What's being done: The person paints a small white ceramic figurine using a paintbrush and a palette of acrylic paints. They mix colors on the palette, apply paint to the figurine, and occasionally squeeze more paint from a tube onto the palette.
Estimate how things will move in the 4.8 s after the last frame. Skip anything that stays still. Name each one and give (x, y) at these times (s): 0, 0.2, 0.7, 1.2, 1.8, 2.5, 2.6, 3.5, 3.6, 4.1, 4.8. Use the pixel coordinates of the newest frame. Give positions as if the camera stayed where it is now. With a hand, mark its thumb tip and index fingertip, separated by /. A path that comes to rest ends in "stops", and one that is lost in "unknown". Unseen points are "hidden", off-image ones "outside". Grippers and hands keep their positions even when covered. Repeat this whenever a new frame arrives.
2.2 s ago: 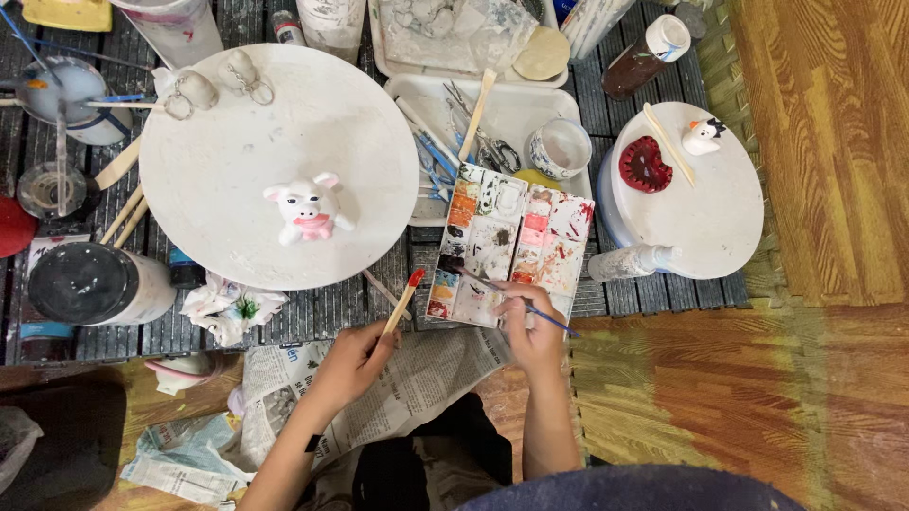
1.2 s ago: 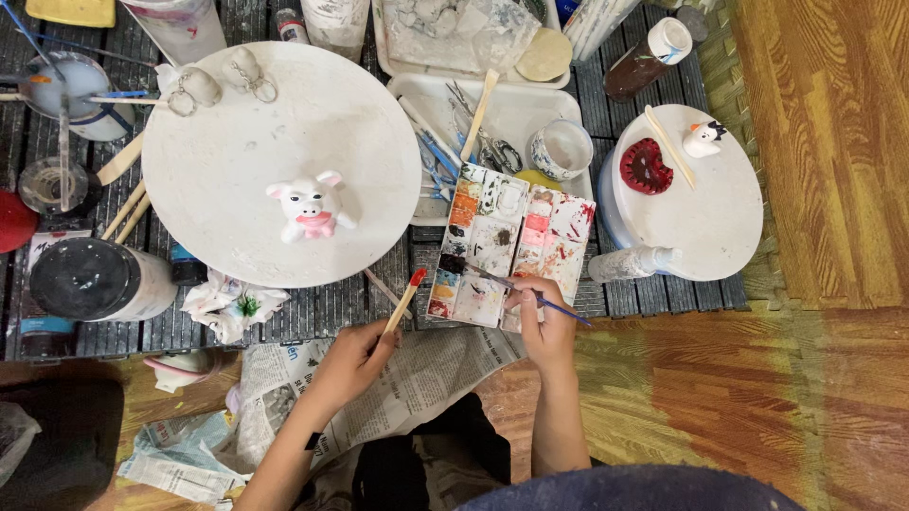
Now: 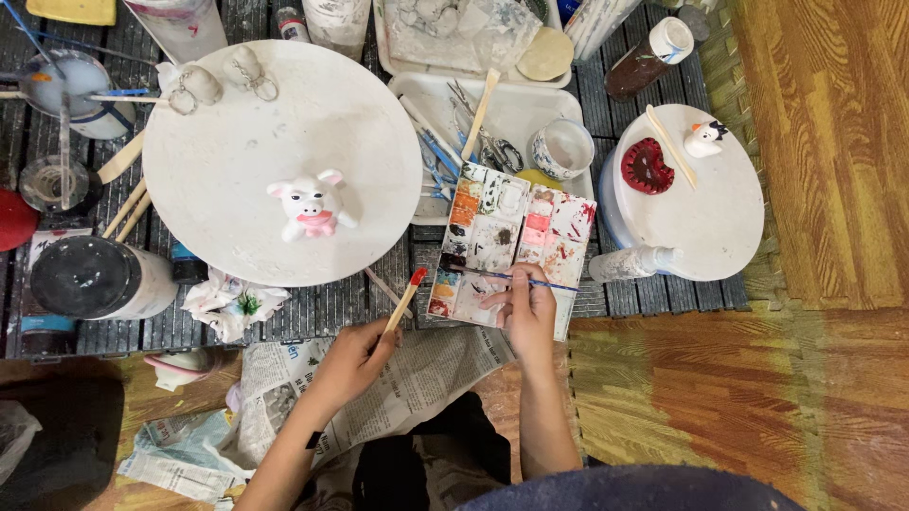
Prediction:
blue-handled paintbrush: (518, 278) (519, 277) (518, 286) (521, 293) (523, 302) (524, 303) (524, 304) (528, 297) (524, 297) (527, 295) (522, 300)
right hand: (520, 273)/(509, 272) (530, 271)/(516, 272) (521, 286)/(513, 280) (519, 296)/(519, 289) (518, 303)/(518, 297) (520, 299)/(518, 295) (517, 302)/(515, 297) (530, 296)/(528, 290) (520, 295)/(521, 289) (526, 294)/(526, 289) (519, 298)/(518, 292)

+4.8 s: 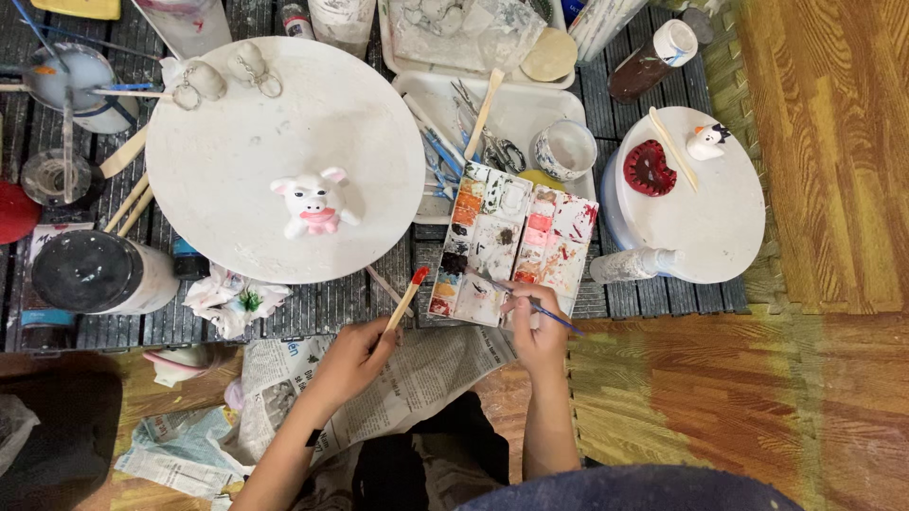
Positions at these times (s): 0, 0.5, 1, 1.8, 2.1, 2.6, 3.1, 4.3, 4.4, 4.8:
blue-handled paintbrush: (523, 299) (513, 294) (513, 291) (516, 294) (516, 291) (518, 288) (528, 295) (518, 285) (515, 284) (509, 277)
right hand: (520, 297)/(519, 291) (507, 291)/(505, 287) (506, 288)/(505, 283) (513, 294)/(511, 289) (512, 289)/(510, 284) (516, 287)/(515, 282) (526, 292)/(523, 288) (515, 282)/(511, 278) (510, 281)/(507, 278) (498, 279)/(495, 266)

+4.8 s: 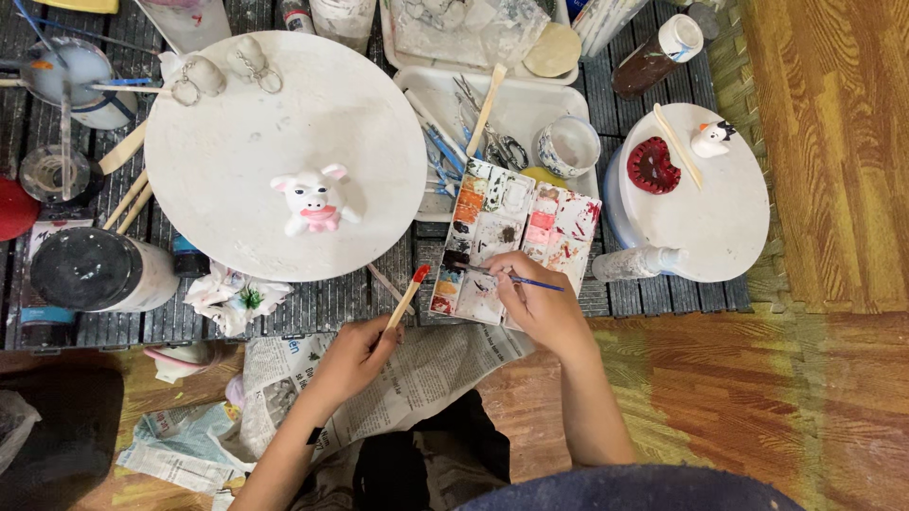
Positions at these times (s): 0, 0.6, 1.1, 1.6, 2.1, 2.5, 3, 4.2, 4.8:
blue-handled paintbrush: (510, 277) (528, 280) (523, 292) (523, 291) (520, 299) (527, 295) (525, 300) (521, 296) (512, 305)
right hand: (499, 278)/(496, 265) (519, 275)/(517, 270) (522, 290)/(517, 285) (518, 289)/(517, 284) (510, 296)/(509, 286) (521, 292)/(521, 286) (520, 296)/(517, 290) (512, 293)/(512, 288) (500, 302)/(499, 290)

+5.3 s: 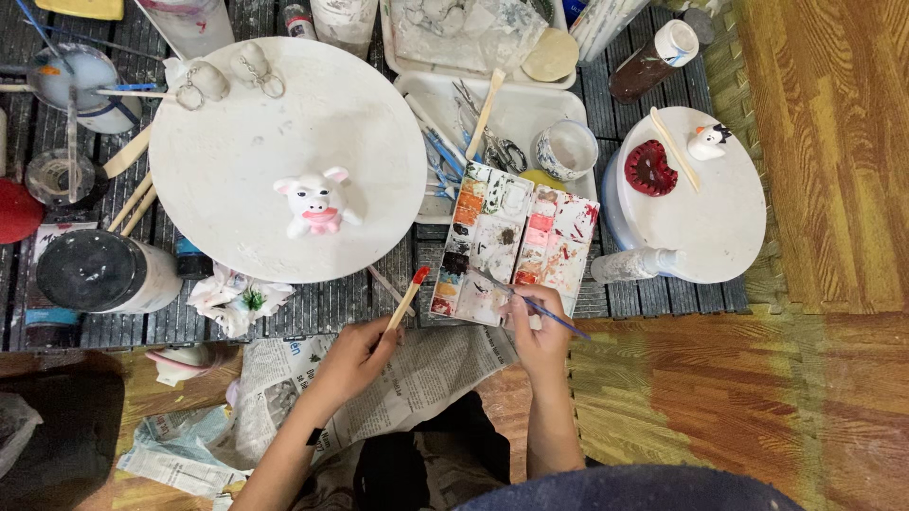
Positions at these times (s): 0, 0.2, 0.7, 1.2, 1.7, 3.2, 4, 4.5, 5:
blue-handled paintbrush: (528, 302) (531, 297) (530, 302) (529, 297) (528, 277) (538, 263) (532, 326) stops
wooden stick with red tip: (406, 301) (405, 300) (402, 294) (402, 294) (416, 287) (420, 301) (435, 289) (447, 297) (444, 301)
left hand: (395, 334)/(397, 344) (394, 335)/(400, 343) (393, 327)/(402, 344) (392, 327)/(404, 338) (408, 322)/(424, 312) (413, 327)/(420, 309) (425, 324)/(437, 341) (433, 331)/(438, 355) (432, 333)/(438, 355)
right hand: (515, 299)/(520, 291) (526, 299)/(532, 295) (520, 301)/(524, 296) (529, 296)/(528, 289) (538, 283)/(537, 278) (546, 260)/(543, 267) (523, 319)/(530, 321) (515, 318)/(525, 318) (523, 320)/(533, 320)

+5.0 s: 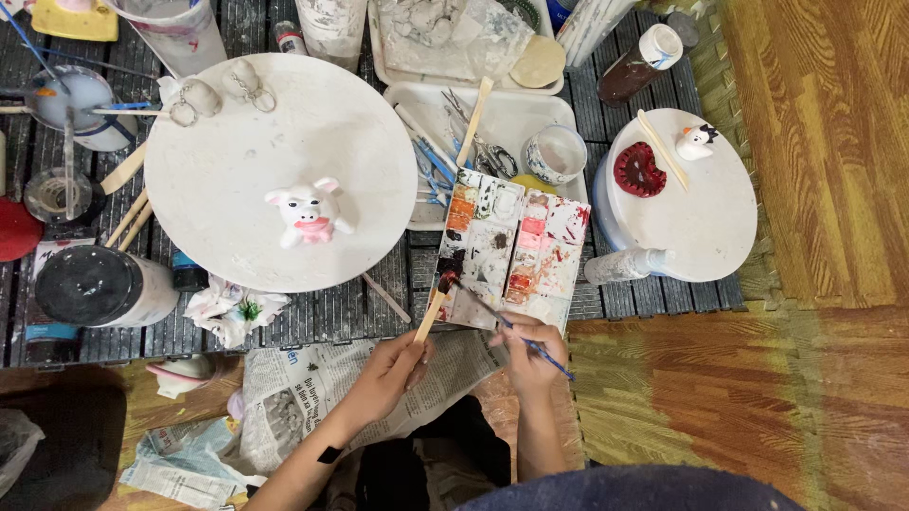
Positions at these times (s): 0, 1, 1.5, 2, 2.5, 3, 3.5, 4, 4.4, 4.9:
blue-handled paintbrush: (513, 331) (511, 339) (511, 337) (509, 339) (530, 330) (520, 326) (510, 297) (511, 298) (503, 301) (516, 291)
wooden stick with red tip: (432, 311) (428, 304) (423, 299) (427, 296) (433, 306) (434, 316) (381, 290) stops
left hand: (420, 343)/(426, 365) (420, 339)/(420, 347) (416, 333)/(403, 336) (413, 330)/(407, 333) (415, 336)/(401, 339) (409, 341)/(396, 332) (368, 321)/(358, 321) (370, 318)/(362, 321) stops
right hand: (511, 327)/(520, 328) (501, 336)/(509, 337) (505, 336)/(514, 336) (499, 335)/(507, 334) (522, 327)/(533, 328) (513, 322)/(521, 326) (502, 292)/(506, 294) (499, 292)/(506, 294) (489, 294)/(493, 294) (508, 287)/(513, 289)

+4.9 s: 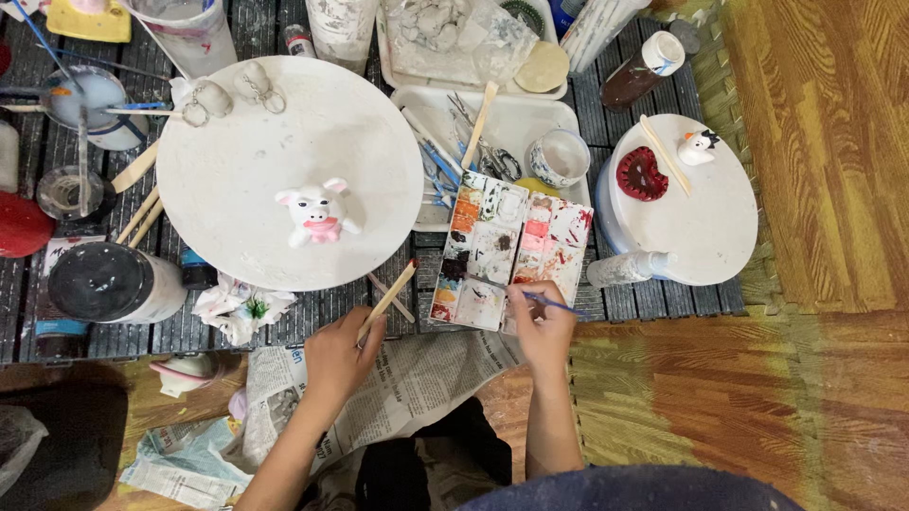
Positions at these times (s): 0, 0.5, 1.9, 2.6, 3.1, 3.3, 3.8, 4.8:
blue-handled paintbrush: (523, 292) (527, 236) (498, 242) stops
wooden stick with red tip: (389, 295) (393, 295) (311, 306) (29, 298) outside outside (304, 326) (304, 326)
blue paint tube with black cap: (197, 267) (197, 267) (197, 267) (150, 264) (118, 272) (104, 311) (284, 370) (311, 400)
white jar with black lid: (115, 284) (115, 284) (115, 284) (69, 296) (70, 286) stops
left hand: (381, 318)/(372, 321) (384, 318)/(373, 320) (309, 347)/(324, 345) (160, 284)/(35, 284) (108, 304)/outside (113, 320)/(15, 302) (312, 360)/(294, 314) (326, 404)/(321, 350)
right hand: (513, 289)/(518, 292) (515, 234)/(522, 241) (315, 346)/(298, 329) (216, 265)/(193, 245) (214, 283)/(161, 264) (213, 295)/(158, 282) (346, 338)/(346, 299) (371, 370)/(347, 379)

